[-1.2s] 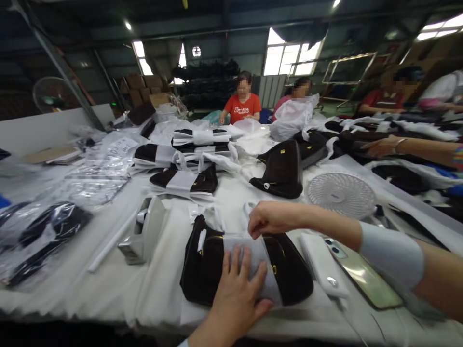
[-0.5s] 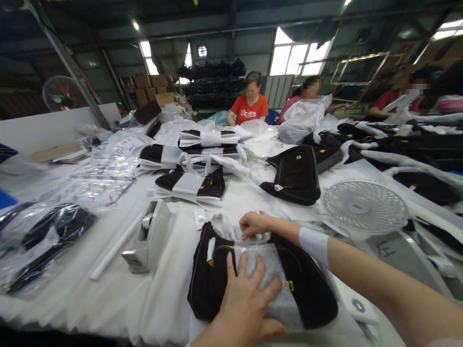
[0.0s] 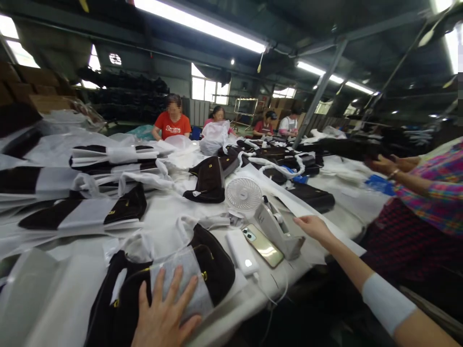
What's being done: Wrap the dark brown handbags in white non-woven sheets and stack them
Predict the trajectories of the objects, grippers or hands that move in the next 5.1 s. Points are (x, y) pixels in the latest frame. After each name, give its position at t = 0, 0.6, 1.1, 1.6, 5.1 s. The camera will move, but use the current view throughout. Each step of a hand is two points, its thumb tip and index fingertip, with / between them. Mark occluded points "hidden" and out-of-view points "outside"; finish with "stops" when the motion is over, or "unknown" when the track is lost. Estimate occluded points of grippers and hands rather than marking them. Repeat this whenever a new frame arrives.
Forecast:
piece of clear tape: (291, 220) (305, 236) (303, 249) (226, 247) hidden
right hand: (291, 215)/(293, 222) (305, 236)/(309, 241) (305, 249)/(305, 254) (226, 246)/(230, 252) (298, 189)/(295, 191)

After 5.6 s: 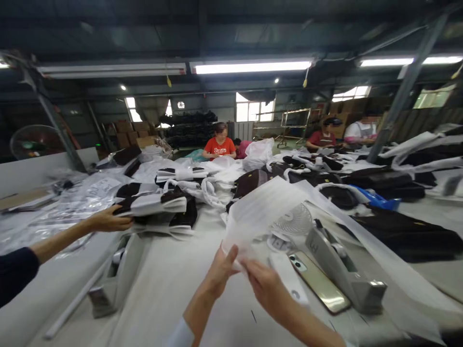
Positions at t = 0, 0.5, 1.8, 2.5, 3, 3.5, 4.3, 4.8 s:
dark brown handbag with gold logo: (250, 184) (250, 184) (250, 184) (250, 184) (248, 180) (252, 156) (227, 298) (230, 292)
long white non-woven strip: (289, 202) (217, 257) (214, 252) (211, 242) (211, 238) stops
left hand: (234, 242)/(233, 236) (192, 236)/(201, 239) (205, 227)/(199, 210) (222, 286)/(221, 269) unknown
right hand: (251, 268)/(238, 260) (227, 323)/(215, 310) (210, 300)/(214, 280) (237, 262)/(231, 253) (250, 193)/(246, 192) (258, 134)/(258, 130) (219, 298)/(214, 274) (231, 250)/(237, 253)

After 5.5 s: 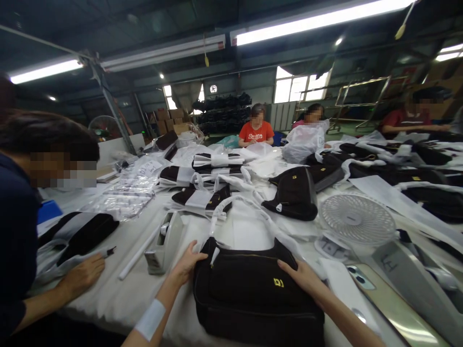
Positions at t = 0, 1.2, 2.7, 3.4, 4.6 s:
dark brown handbag with gold logo: (255, 294) (250, 280) (249, 275) (251, 274) (249, 270)
left hand: (212, 250)/(198, 236) (215, 246)/(204, 232) (230, 300)/(221, 295) (229, 306)/(220, 293) (222, 284)/(244, 283)
right hand: (279, 258)/(278, 261) (275, 248)/(277, 253) (288, 293)/(295, 287) (284, 288)/(282, 292) (302, 290)/(289, 289)

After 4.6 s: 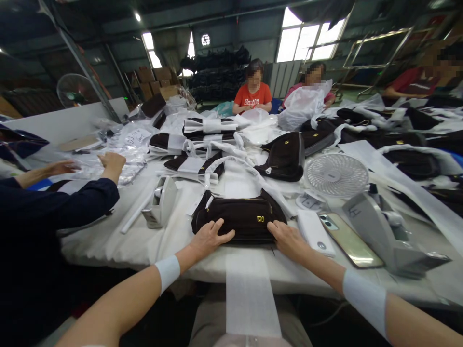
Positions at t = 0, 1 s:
left hand: (216, 232)/(234, 231) (230, 235)/(239, 233)

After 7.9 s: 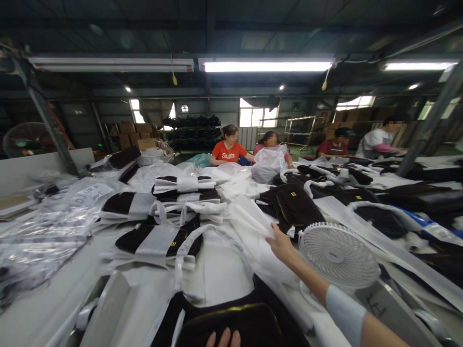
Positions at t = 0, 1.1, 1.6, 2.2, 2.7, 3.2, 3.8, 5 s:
dark brown handbag with gold logo: hidden (226, 340) outside outside outside outside outside outside
folded white non-woven sheet: (253, 227) (229, 217) outside outside outside outside hidden outside
right hand: (269, 237)/(268, 227) (232, 236)/(230, 228) outside/(294, 327) outside outside (276, 341)/(262, 316) outside outside

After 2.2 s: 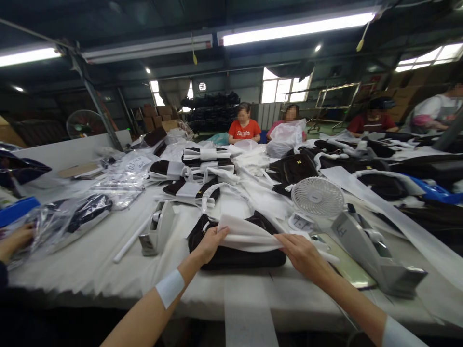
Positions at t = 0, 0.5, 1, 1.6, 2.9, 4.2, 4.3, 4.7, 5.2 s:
dark brown handbag with gold logo: (237, 249) (237, 249) (237, 249) (237, 244) (235, 237) (239, 240) (238, 236) (237, 236) (241, 240)
folded white non-woven sheet: (250, 235) (247, 229) (243, 228) (248, 297) (255, 257) (251, 229) stops
left hand: (230, 228)/(233, 230) (232, 231)/(229, 221) (228, 237)/(225, 233) (231, 249)/(232, 239) (241, 259)/(250, 253) (241, 259)/(250, 248) (240, 260)/(250, 249) (243, 264)/(252, 252) (232, 216)/(236, 212)
right hand: (281, 246)/(272, 236) (274, 235)/(264, 233) (265, 232)/(259, 222) (278, 281)/(267, 278) (263, 255)/(258, 249) (234, 216)/(237, 215) unknown

